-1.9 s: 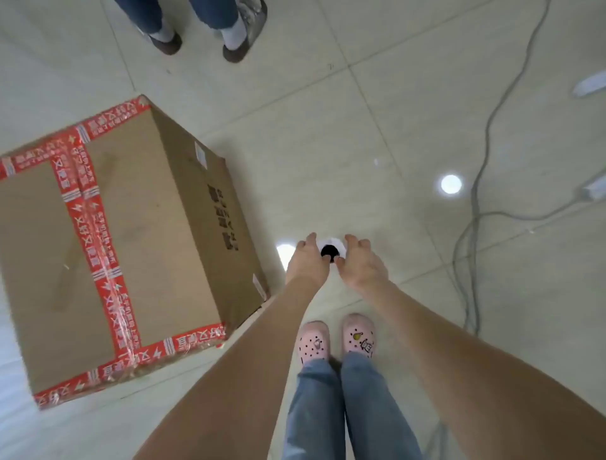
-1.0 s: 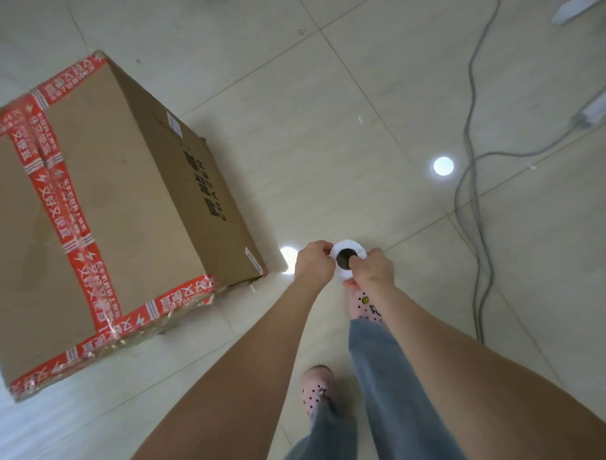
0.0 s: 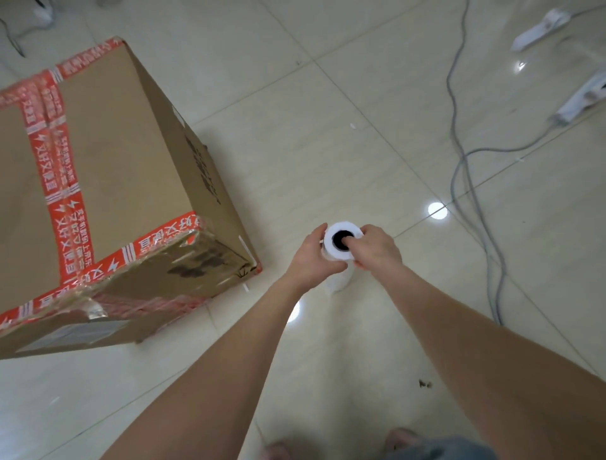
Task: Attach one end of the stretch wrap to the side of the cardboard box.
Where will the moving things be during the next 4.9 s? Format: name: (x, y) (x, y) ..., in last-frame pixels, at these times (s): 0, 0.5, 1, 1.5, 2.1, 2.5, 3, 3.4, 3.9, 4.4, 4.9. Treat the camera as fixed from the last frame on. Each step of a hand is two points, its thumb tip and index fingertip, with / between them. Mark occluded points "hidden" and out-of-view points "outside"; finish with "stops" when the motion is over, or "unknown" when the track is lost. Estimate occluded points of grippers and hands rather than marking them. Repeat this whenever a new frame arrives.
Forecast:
roll of clear stretch wrap: (340, 256) (336, 244) (333, 250) (333, 251) (336, 235) (335, 246) (333, 259) (333, 263) (335, 261) (340, 260) (341, 261)
left hand: (342, 265)/(335, 228) (336, 240)/(335, 212) (317, 239)/(317, 238) (338, 247)/(331, 217) (320, 217)/(323, 219) (345, 237)/(318, 214) (311, 237)/(309, 244) (283, 239)/(294, 236) (278, 232)/(279, 236) (254, 233)/(262, 237) (244, 236)/(244, 235)
right hand: (345, 241)/(351, 244) (352, 218)/(356, 224) (328, 248)/(350, 206) (321, 232)/(345, 210) (324, 210)/(344, 178) (322, 214)/(350, 183) (319, 232)/(339, 200) (317, 242)/(314, 204) (328, 235)/(327, 199) (334, 232)/(338, 199) (327, 232)/(343, 197)

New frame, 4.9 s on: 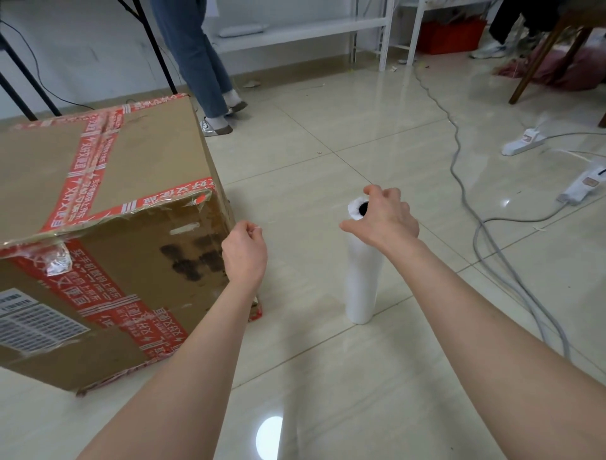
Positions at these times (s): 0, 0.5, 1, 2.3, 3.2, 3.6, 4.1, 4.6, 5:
roll of clear stretch wrap: (364, 263) (368, 265) (370, 266) (354, 251) stops
left hand: (256, 224)/(256, 227) (244, 225)/(246, 226) (234, 221)/(235, 222) (203, 238)/(199, 242) (190, 237)/(187, 247) (171, 229)/(164, 234) (150, 214)/(135, 217) (175, 252)/(211, 234) (186, 259)/(217, 236)
right hand: (349, 224)/(367, 192) (356, 223)/(374, 195) (361, 228)/(371, 197) (243, 235)/(255, 237) (229, 219)/(236, 224) (225, 214)/(236, 219) (216, 204)/(235, 208) (221, 200)/(238, 202) (236, 219)/(251, 201)

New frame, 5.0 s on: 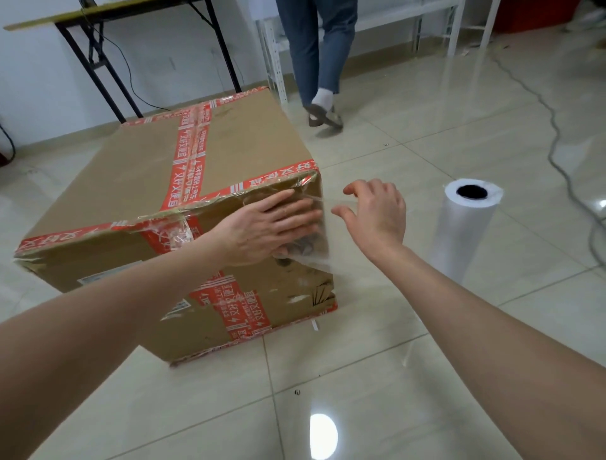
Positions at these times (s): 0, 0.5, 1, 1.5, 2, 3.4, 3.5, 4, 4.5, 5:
left hand: (284, 242)/(317, 220) (283, 238)/(314, 218) (280, 230)/(311, 214) (279, 234)/(313, 217) (288, 241)/(311, 218) (276, 253)/(311, 231) (274, 253)/(310, 232) (268, 251)/(303, 232) (284, 279)/(322, 276) (283, 284)/(317, 271)
right hand: (334, 203)/(348, 186) (352, 293)/(352, 296) (345, 265)/(347, 260) (346, 296)/(349, 307) (319, 323)/(326, 324) (300, 337)/(299, 340) (296, 339)/(294, 342) (277, 334)/(276, 335) (273, 313)/(275, 314) (332, 338)/(342, 318)

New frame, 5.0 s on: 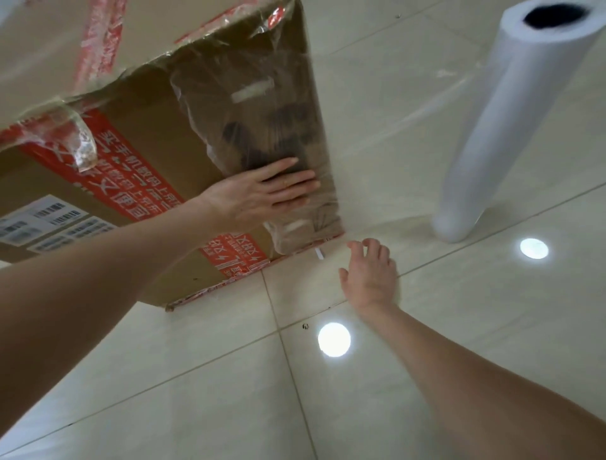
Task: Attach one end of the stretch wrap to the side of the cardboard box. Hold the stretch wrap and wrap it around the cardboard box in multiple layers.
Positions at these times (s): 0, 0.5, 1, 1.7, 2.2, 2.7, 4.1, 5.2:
roll of clear stretch wrap: (502, 121) (502, 121) (502, 121) (502, 121) (502, 121) (502, 121) (549, 4) (444, 53)
left hand: (274, 211)/(315, 189) (304, 239)/(340, 218) (299, 246)/(329, 231) (290, 249)/(324, 225) (293, 239)/(327, 224) (320, 175)/(358, 149) outside outside/(421, 6)
right hand: (341, 267)/(351, 244) (367, 264)/(376, 231) (365, 263)/(374, 233) (360, 259)/(369, 231) (358, 258)/(366, 232) (367, 225)/(371, 198) outside outside

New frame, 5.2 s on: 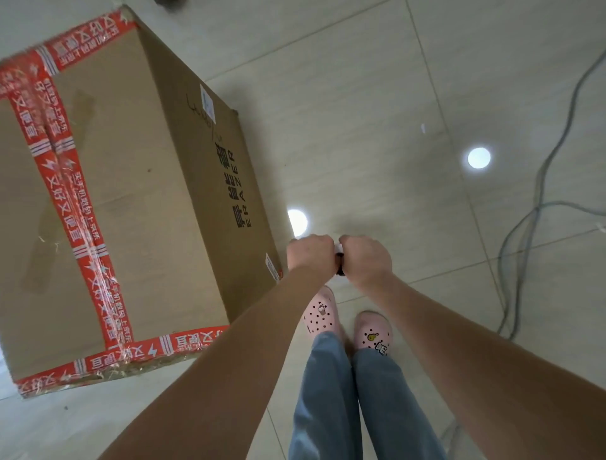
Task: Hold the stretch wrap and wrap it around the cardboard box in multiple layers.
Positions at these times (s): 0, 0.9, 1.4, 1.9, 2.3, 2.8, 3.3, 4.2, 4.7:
roll of clear stretch wrap: (339, 261) (305, 209) (307, 202) (289, 181) (291, 168) (282, 141) (279, 117) (266, 72) (260, 70)
left hand: (327, 250)/(324, 251) (297, 210)/(290, 221) (287, 193)/(295, 199) (271, 176)/(269, 171) (267, 150)/(273, 152) (267, 129)/(256, 128) (257, 101)/(251, 102) (241, 53)/(237, 56) (237, 43)/(246, 43)
right hand: (345, 260)/(345, 254) (316, 202)/(312, 192) (311, 192)/(311, 184) (288, 177)/(285, 178) (287, 156)/(290, 156) (286, 119)/(289, 110) (276, 102)/(288, 95) (261, 52)/(275, 46) (251, 37)/(251, 34)

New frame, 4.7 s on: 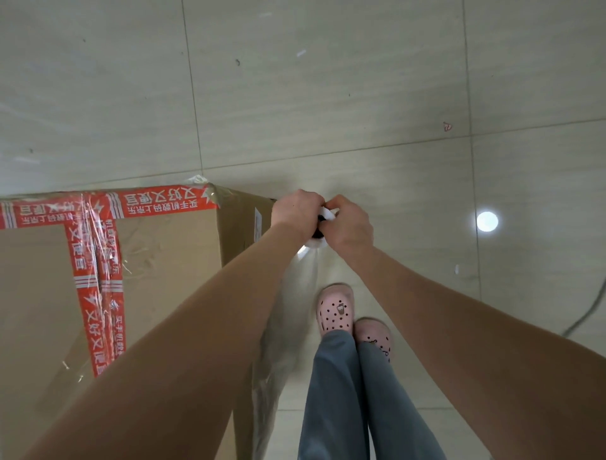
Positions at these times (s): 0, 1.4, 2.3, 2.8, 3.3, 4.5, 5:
roll of clear stretch wrap: (321, 225) (270, 144) (225, 140) (210, 134) (182, 128) (127, 122) (88, 122)
left hand: (308, 215)/(315, 208) (256, 141)/(260, 152) (209, 134)/(211, 134) (198, 131)/(197, 122) (177, 134)/(179, 143) (113, 124)/(117, 118) (89, 134)/(103, 139)
right hand: (324, 217)/(324, 208) (270, 137)/(264, 139) (225, 131)/(231, 122) (210, 125)/(215, 118) (178, 118)/(188, 107) (121, 113)/(127, 115) (77, 105)/(83, 108)

